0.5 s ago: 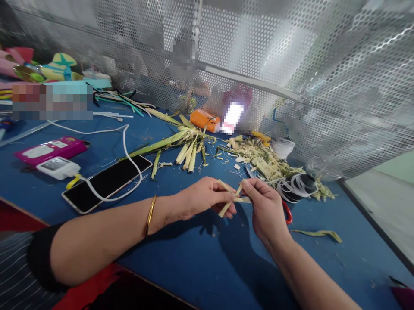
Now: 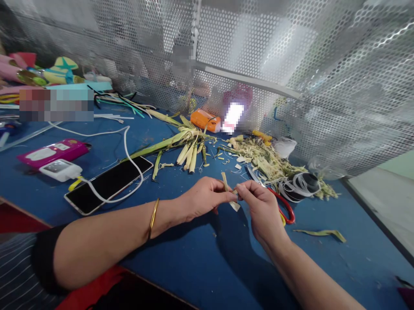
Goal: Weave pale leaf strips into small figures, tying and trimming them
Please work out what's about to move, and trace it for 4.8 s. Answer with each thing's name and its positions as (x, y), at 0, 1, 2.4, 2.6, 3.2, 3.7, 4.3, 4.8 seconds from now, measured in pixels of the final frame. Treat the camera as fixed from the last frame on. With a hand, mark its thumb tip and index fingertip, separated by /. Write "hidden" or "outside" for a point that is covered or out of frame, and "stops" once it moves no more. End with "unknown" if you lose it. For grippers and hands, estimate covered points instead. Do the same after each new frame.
pale woven leaf cross: (231, 193) (234, 201) (226, 183) (227, 183) (224, 181) (226, 191) (230, 197) (233, 211)
left hand: (243, 197)/(236, 203) (238, 202)/(233, 213) (231, 181)/(234, 187) (234, 185)/(232, 189) (227, 174)/(228, 184) (239, 191)/(230, 196) (238, 196)/(228, 208) (239, 213)/(235, 221)
right hand: (236, 183)/(237, 193) (237, 185)/(236, 190) (232, 187)/(237, 205) (229, 189)/(232, 205) (242, 179)/(238, 197) (234, 184)/(237, 195) (236, 183)/(233, 184) (232, 189)/(234, 198)

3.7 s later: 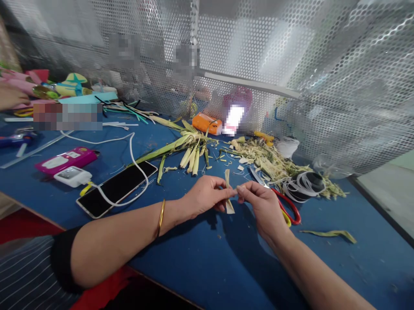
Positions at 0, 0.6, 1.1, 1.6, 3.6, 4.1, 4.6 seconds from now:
pale woven leaf cross: (229, 192) (233, 198) (237, 212) (236, 199) (230, 182) stops
left hand: (242, 192)/(233, 198) (241, 197)/(231, 209) (243, 214)/(239, 222) (244, 197)/(240, 206) (230, 179)/(232, 179) (231, 180)/(232, 181) (231, 174)/(237, 183)
right hand: (237, 186)/(240, 196) (238, 185)/(236, 186) (235, 190)/(237, 199) (238, 185)/(244, 197) unknown

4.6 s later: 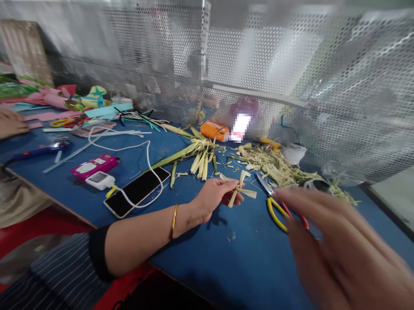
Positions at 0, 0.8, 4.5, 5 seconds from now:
pale woven leaf cross: (238, 188) (243, 197) (237, 197) (236, 197)
left hand: (240, 181)/(245, 189) (242, 186)/(240, 193) (243, 198)/(243, 200) (243, 197)/(243, 199)
right hand: (270, 217)/(260, 200) (248, 197)/(247, 202) unknown

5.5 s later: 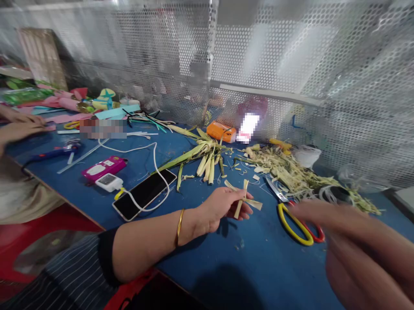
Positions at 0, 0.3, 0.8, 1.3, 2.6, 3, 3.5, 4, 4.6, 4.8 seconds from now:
pale woven leaf cross: (243, 197) (246, 201) (245, 191) (233, 184) hidden (222, 184) stops
green husk leaf strip: (368, 255) (368, 255) (368, 255) (379, 252) (254, 195) (260, 191) (256, 202) (261, 203) (269, 193) (267, 192)
left hand: (248, 191)/(252, 200) (258, 201)/(255, 207) (250, 194)/(246, 205) (238, 187)/(236, 176) (254, 194)/(248, 191) (237, 172)/(232, 168) (254, 205)/(256, 207) (241, 195)/(245, 200) (246, 187)/(245, 188) (239, 186)/(242, 186)
right hand: (316, 230)/(287, 206) (255, 206)/(254, 216) (290, 217)/(279, 215) (391, 259)/(384, 262) (256, 195)/(254, 200) (267, 193)/(266, 201) (260, 202)/(258, 209) (269, 199)/(269, 210) (281, 190)/(282, 200) (285, 190)/(285, 199)

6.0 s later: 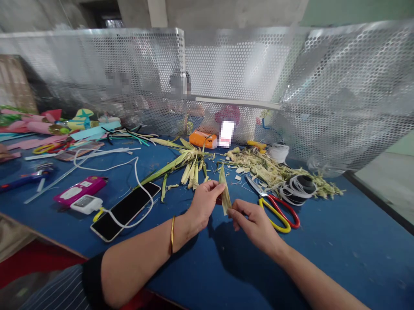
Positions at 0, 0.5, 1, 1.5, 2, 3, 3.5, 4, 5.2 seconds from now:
green husk leaf strip: (224, 191) (235, 205) (235, 204) (237, 200) (239, 198) (232, 195) (236, 196) (239, 203) (242, 203)
left hand: (227, 183)/(223, 192) (239, 199)/(236, 204) (232, 194)/(233, 202) (237, 197)/(231, 204) (232, 196)/(231, 203) (228, 190)/(227, 198) (229, 190)/(228, 199) (235, 195)/(233, 204) (242, 212)/(239, 216)
right hand: (229, 207)/(236, 222) (237, 196)/(241, 204) (238, 197)/(242, 202) (236, 197)/(239, 199) (229, 205)/(228, 204) (233, 201)/(238, 205) (227, 208)/(228, 212) (237, 197)/(240, 200) (258, 178)/(257, 195)

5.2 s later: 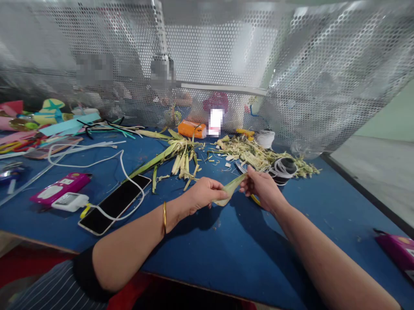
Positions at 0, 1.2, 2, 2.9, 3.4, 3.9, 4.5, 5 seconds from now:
green husk leaf strip: (230, 188) (217, 172) (220, 179) (215, 173) (212, 175) (214, 174) (213, 175) (207, 170)
red and yellow scissors: (254, 190) (263, 180) (260, 191) stops
left hand: (231, 195)/(228, 199) (218, 175)/(214, 182) (223, 182)/(218, 188) (215, 172)/(214, 176) (214, 166)/(214, 172) (218, 170)/(216, 175) (211, 166)/(212, 173) (216, 168)/(212, 172)
right hand: (244, 164)/(244, 180) (254, 190)/(253, 174) (249, 194)/(246, 184) (215, 180)/(219, 185) (214, 186)/(220, 190) (223, 176)/(223, 185) (225, 184)/(216, 174) (223, 187)/(212, 179)

